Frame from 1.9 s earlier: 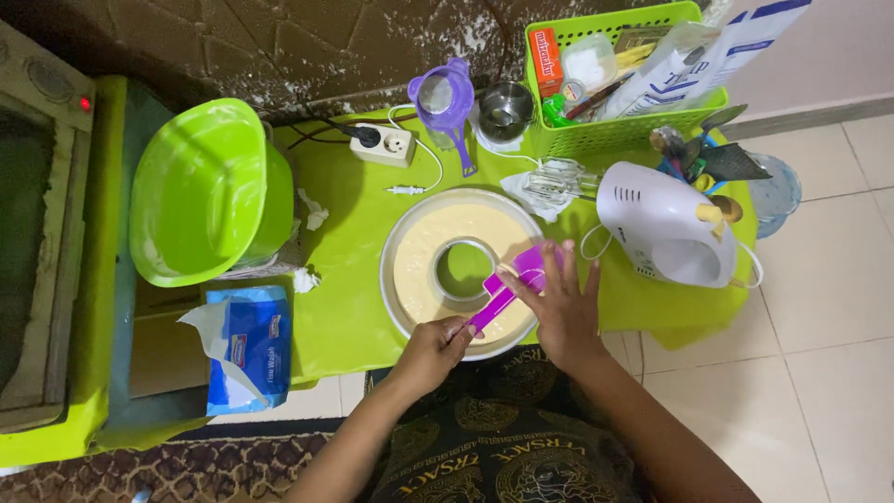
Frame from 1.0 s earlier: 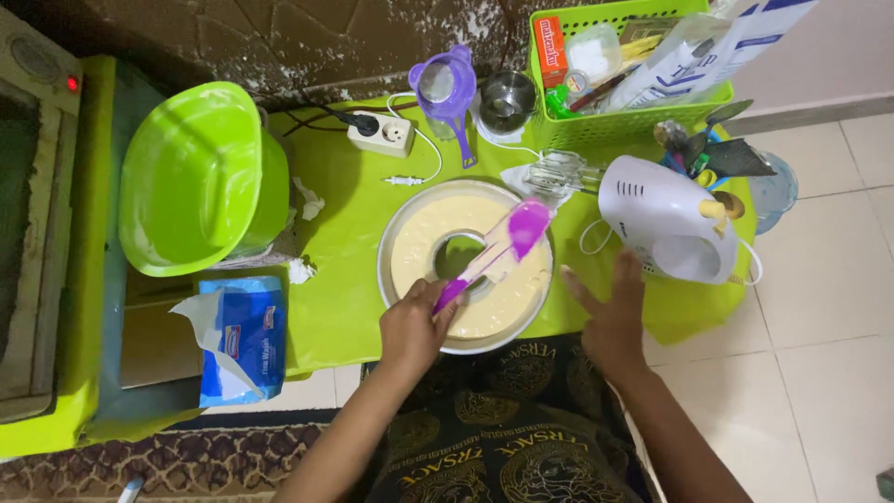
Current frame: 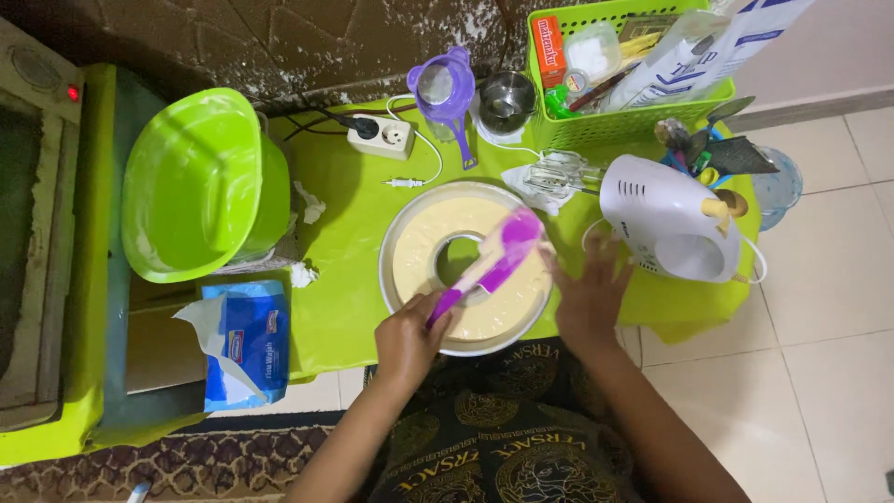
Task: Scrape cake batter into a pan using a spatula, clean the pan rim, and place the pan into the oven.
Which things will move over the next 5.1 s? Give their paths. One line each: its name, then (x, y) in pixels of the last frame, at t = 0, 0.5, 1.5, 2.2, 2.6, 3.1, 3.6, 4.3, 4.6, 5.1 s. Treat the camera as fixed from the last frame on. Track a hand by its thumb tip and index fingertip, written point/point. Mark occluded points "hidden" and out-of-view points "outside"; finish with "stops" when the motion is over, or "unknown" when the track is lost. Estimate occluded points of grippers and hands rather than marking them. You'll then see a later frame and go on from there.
purple spatula: (490, 261) (490, 252) (506, 275) (515, 277) (513, 297) (483, 258) (491, 258) (461, 246) (328, 202) (186, 189)
left hand: (450, 312)/(446, 292) (451, 298)/(444, 281) (460, 313)/(453, 295) (470, 312)/(466, 297) (471, 327)/(468, 304) (440, 306)/(435, 286) (455, 311)/(447, 293) (435, 310)/(439, 294) (341, 299)/(344, 277) (219, 273)/(225, 256)
right hand: (576, 284)/(542, 254) (604, 315)/(563, 281) (590, 287)/(555, 255) (583, 311)/(554, 273) (571, 294)/(535, 264) (580, 301)/(542, 263) (561, 327)/(541, 282) (564, 289)/(550, 249) (403, 268)/(370, 259) (322, 211)/(312, 202)

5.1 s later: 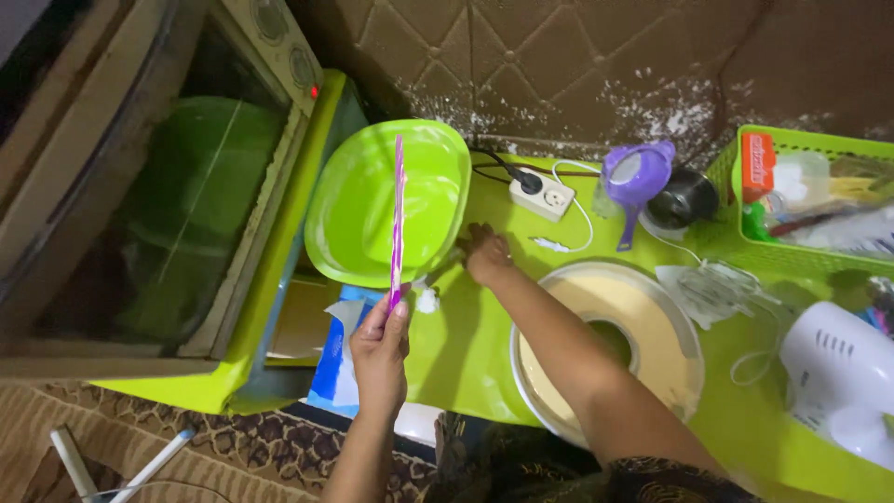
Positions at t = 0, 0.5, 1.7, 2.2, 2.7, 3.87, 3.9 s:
purple spatula: (398, 221) (412, 223) (475, 258) (716, 300) (767, 386) (793, 387) (793, 387)
left hand: (403, 306)/(407, 289) (414, 308)/(417, 288) (468, 332)/(480, 315) (651, 365)/(669, 386) (493, 351)/(491, 326) (510, 344)/(511, 323) (510, 343)/(511, 322)
right hand: (464, 252)/(457, 241) (475, 260)/(484, 261) (477, 268)/(476, 242) (694, 370)/(660, 344) (817, 442)/(818, 428) (843, 412)/(826, 396) (842, 413)/(825, 397)

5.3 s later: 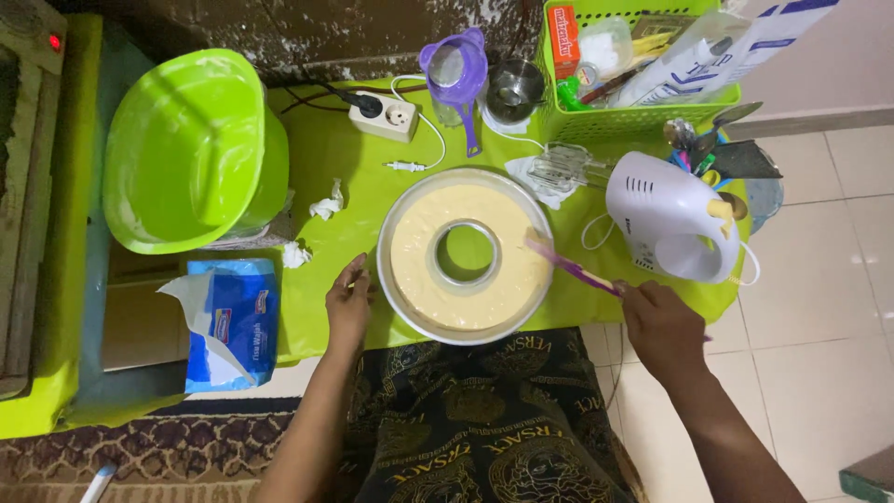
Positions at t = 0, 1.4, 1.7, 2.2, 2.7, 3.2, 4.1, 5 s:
purple spatula: (576, 270) (191, 214) stops
ring cake pan with batter: (465, 254) (466, 264) (463, 266) (454, 266) (448, 265) (451, 265) (445, 266) (474, 257)
left hand: (365, 275)/(364, 257) (364, 258)/(366, 243) (373, 257)/(377, 241) (355, 288)/(357, 266) (353, 277)/(355, 257) (359, 280)/(360, 260) (355, 285)/(356, 265) (379, 251)/(381, 239)
right hand: (625, 298)/(621, 282) (503, 212)/(497, 187) (552, 278)/(543, 271) (546, 249)/(534, 236) (536, 250)/(524, 239) (533, 248)/(523, 240) (529, 244)/(511, 240) (561, 249)/(555, 241)

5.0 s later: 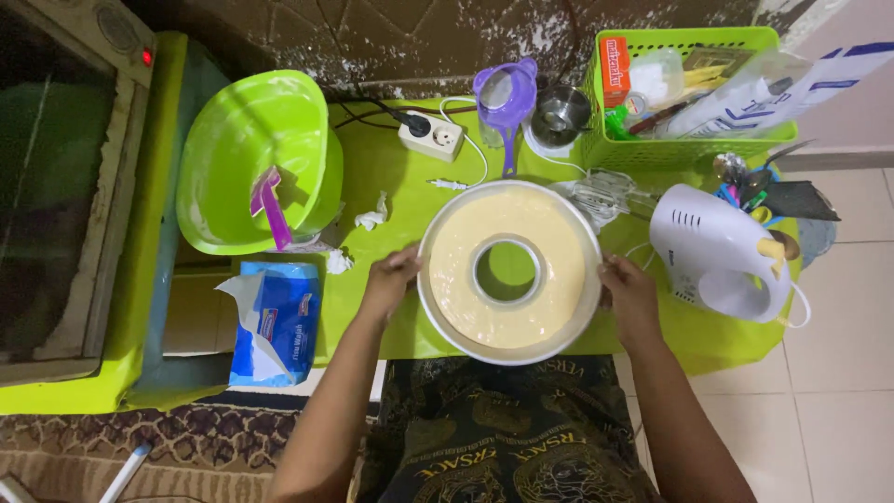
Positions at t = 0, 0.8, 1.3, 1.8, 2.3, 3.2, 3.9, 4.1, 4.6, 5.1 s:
ring cake pan with batter: (508, 272) (506, 271) (503, 275) (494, 280) (497, 279) (500, 285) (497, 283) (495, 281) (495, 286) (495, 278)
left hand: (419, 261)/(421, 249) (422, 251)/(426, 237) (413, 271)/(416, 260) (408, 283)/(411, 266) (414, 282)/(418, 265) (410, 280)/(416, 274) (402, 280)/(406, 275) (402, 276)/(410, 273) (396, 288)/(405, 302) (395, 288)/(415, 303)
right hand: (598, 270)/(593, 261) (591, 260)/(583, 255) (593, 251)/(586, 244) (579, 255)/(577, 249) (586, 278)/(581, 273) (585, 260)/(581, 248) (586, 260)/(577, 254) (578, 286)/(577, 275) (584, 275)/(575, 260) (578, 252)/(569, 235)

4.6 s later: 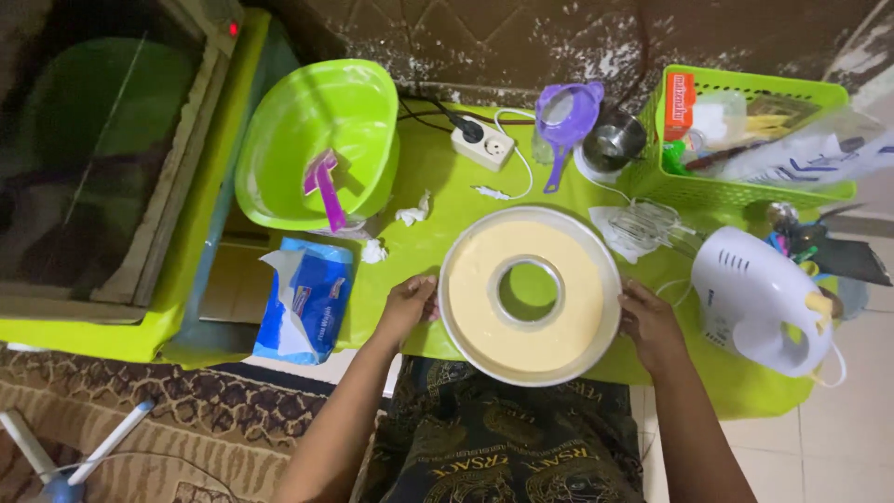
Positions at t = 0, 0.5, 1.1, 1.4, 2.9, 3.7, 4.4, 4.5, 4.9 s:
ring cake pan with batter: (529, 295) (531, 287) (532, 293) (532, 299) (526, 298) (524, 292) (494, 293) (459, 293) (346, 303)
left hand: (433, 280)/(438, 296) (433, 280)/(448, 298) (442, 223)/(463, 240) (421, 250)/(446, 279) (438, 268)/(445, 270) (427, 265)/(435, 259) (375, 340)/(396, 315) (337, 357)/(365, 325) (233, 400)/(273, 367)
right hand: (620, 299)/(612, 283) (618, 275)/(610, 257) (612, 337)/(616, 321) (625, 314)/(621, 293) (614, 296)/(614, 285) (621, 286)/(615, 276) (580, 180)/(560, 181) (537, 163)/(517, 170) (235, 73)/(190, 31)

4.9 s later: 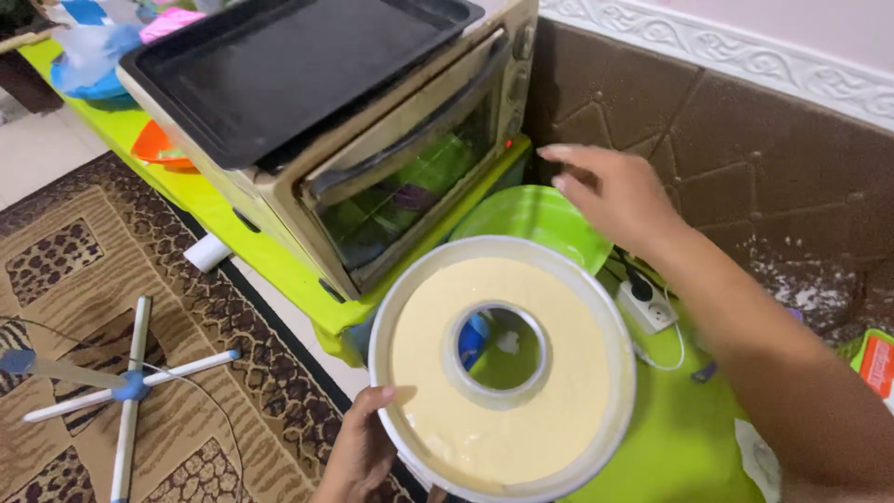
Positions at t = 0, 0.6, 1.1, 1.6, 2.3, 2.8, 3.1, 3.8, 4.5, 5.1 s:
ring cake pan with batter: (501, 366) (459, 373) (388, 447) (396, 417) (417, 345) (485, 246) (479, 212) (425, 153) (380, 120) (382, 115)
glass oven door: (412, 168) (409, 159) (457, 174) (500, 224) (550, 197) (515, 221) (487, 240) stops
left hand: (387, 390)/(414, 383) (339, 411)/(368, 405) outside unknown
right hand: (560, 185)/(549, 153) (471, 119)/(451, 96) (526, 157)/(506, 138) (575, 237)/(560, 217) (571, 259)/(559, 242) (640, 253)/(613, 245) (604, 222)/(594, 215) (523, 135)/(528, 133) (459, 117)/(447, 110) (440, 127)/(424, 109)

